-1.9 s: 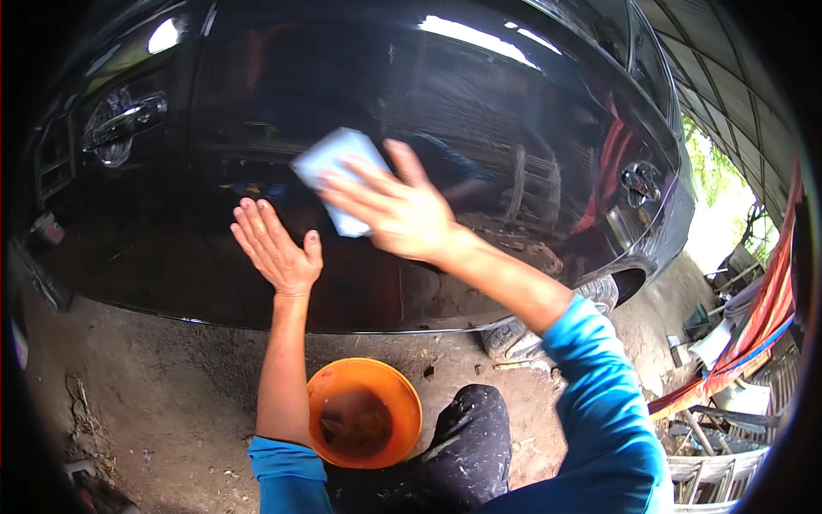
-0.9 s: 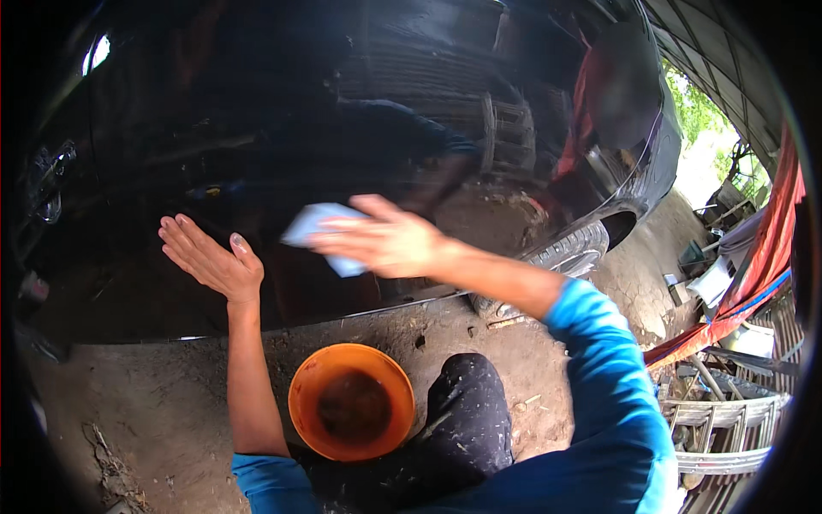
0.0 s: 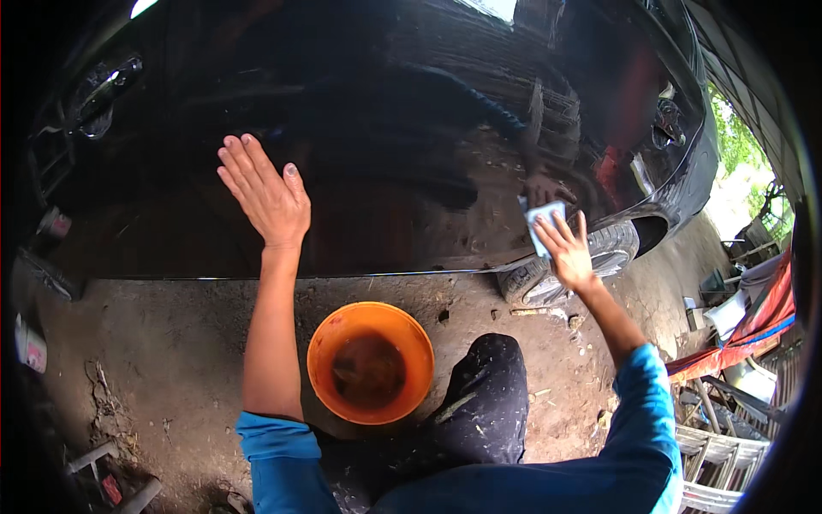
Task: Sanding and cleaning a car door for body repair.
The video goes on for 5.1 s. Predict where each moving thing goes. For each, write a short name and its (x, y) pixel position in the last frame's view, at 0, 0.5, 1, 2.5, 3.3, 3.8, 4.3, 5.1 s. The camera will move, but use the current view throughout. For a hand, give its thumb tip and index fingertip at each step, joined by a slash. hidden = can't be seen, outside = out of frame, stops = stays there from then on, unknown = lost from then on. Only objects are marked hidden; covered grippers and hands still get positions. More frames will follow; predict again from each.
light blue sandpaper: (546, 226) (362, 356) (313, 437) (277, 124) (278, 186) (273, 231) (374, 240) (404, 245)
yellow cloth: hidden hidden hidden (672, 91) (203, 55) (437, 51) (513, 47) (592, 131)
left hand: (292, 161)/(245, 133) (345, 358)/(341, 352) (293, 452)/(285, 440) (337, 148)/(311, 112) (326, 183)/(278, 172) (327, 211)/(282, 211) (405, 232)/(357, 222) (417, 252)/(392, 231)
right hand: (548, 252)/(533, 223) (388, 343)/(383, 338) (386, 383)/(380, 372) (675, 59)/(681, 51) (185, 104)/(154, 92) (448, 101)/(410, 61) (545, 83)/(530, 35) (587, 116)/(604, 92)

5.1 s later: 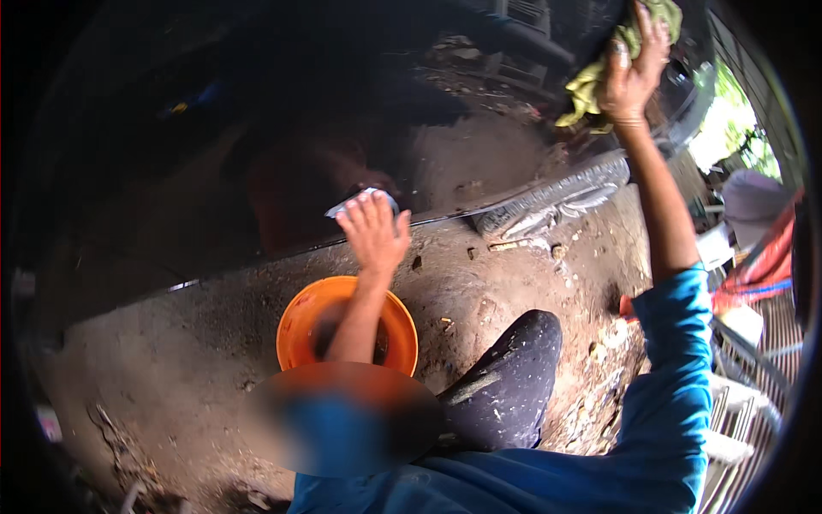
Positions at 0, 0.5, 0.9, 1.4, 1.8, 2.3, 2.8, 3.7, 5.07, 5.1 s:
light blue sandpaper: (363, 206) (241, 207) (226, 212) (224, 212) (325, 202) (388, 61) (363, 58) (600, 135) (579, 120) (579, 119)
orange bucket: (347, 337) (347, 337) (347, 337) (347, 337) (347, 337) (350, 326) (487, 303) (522, 291) stops
yellow cloth: (622, 62) (448, 199) (567, 164) (381, 239) (380, 337) hidden hidden (539, 307) stops
left hand: (381, 211)/(345, 192) (290, 207)/(280, 187) (269, 213)/(265, 191) (266, 225)/(258, 190) (332, 227)/(336, 178) (383, 110)/(435, 85) (361, 104)/(389, 55) (583, 165)/(602, 144) (550, 168)/(571, 145) (554, 162)/(575, 140)
right hand: (604, 40)/(628, 16) (467, 174)/(501, 177) (582, 152)/(602, 157) (413, 229)/(400, 222) (381, 326)/(387, 301) (405, 314)/(410, 299) (517, 281)/(524, 280) (559, 293)/(560, 290) stops

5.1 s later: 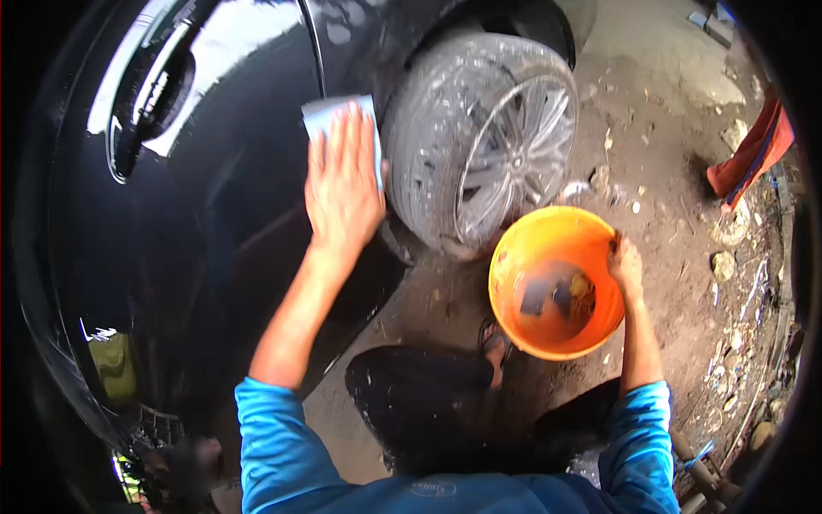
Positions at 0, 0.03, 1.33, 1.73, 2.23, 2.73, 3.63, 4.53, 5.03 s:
light blue sandpaper: (342, 131) (336, 135) (380, 265) (396, 267) (384, 282) (399, 273) (348, 117) (331, 133) (325, 77)
left hand: (381, 205)/(366, 163) (375, 197)/(360, 154) (373, 291)/(386, 260) (386, 292)/(402, 263) (377, 309)/(392, 282) (389, 307)/(401, 280) (373, 166)/(367, 120) (369, 163)/(350, 116) (368, 113)/(349, 65)

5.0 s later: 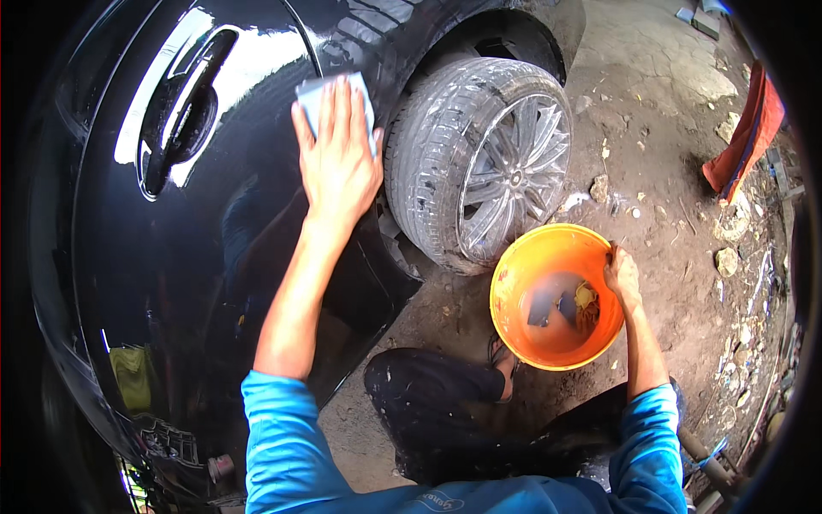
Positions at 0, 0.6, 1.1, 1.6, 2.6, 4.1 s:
light blue sandpaper: (335, 105) (317, 202) (419, 253) (481, 283) (459, 304) (534, 321)
dark gray sandpaper: (541, 308) (541, 308) (541, 308) (541, 308) (538, 313) (622, 275)
left hand: (375, 137)/(356, 95) (351, 213)/(328, 174) (430, 285)/(428, 250) (481, 289)/(487, 268) (459, 310)/(467, 292) (551, 321)/(555, 304)
right hand: (612, 257)/(610, 250) (610, 259)/(609, 252) (594, 268)/(594, 245) (564, 303)/(565, 299) (553, 328)/(558, 307) (649, 282)/(654, 279)

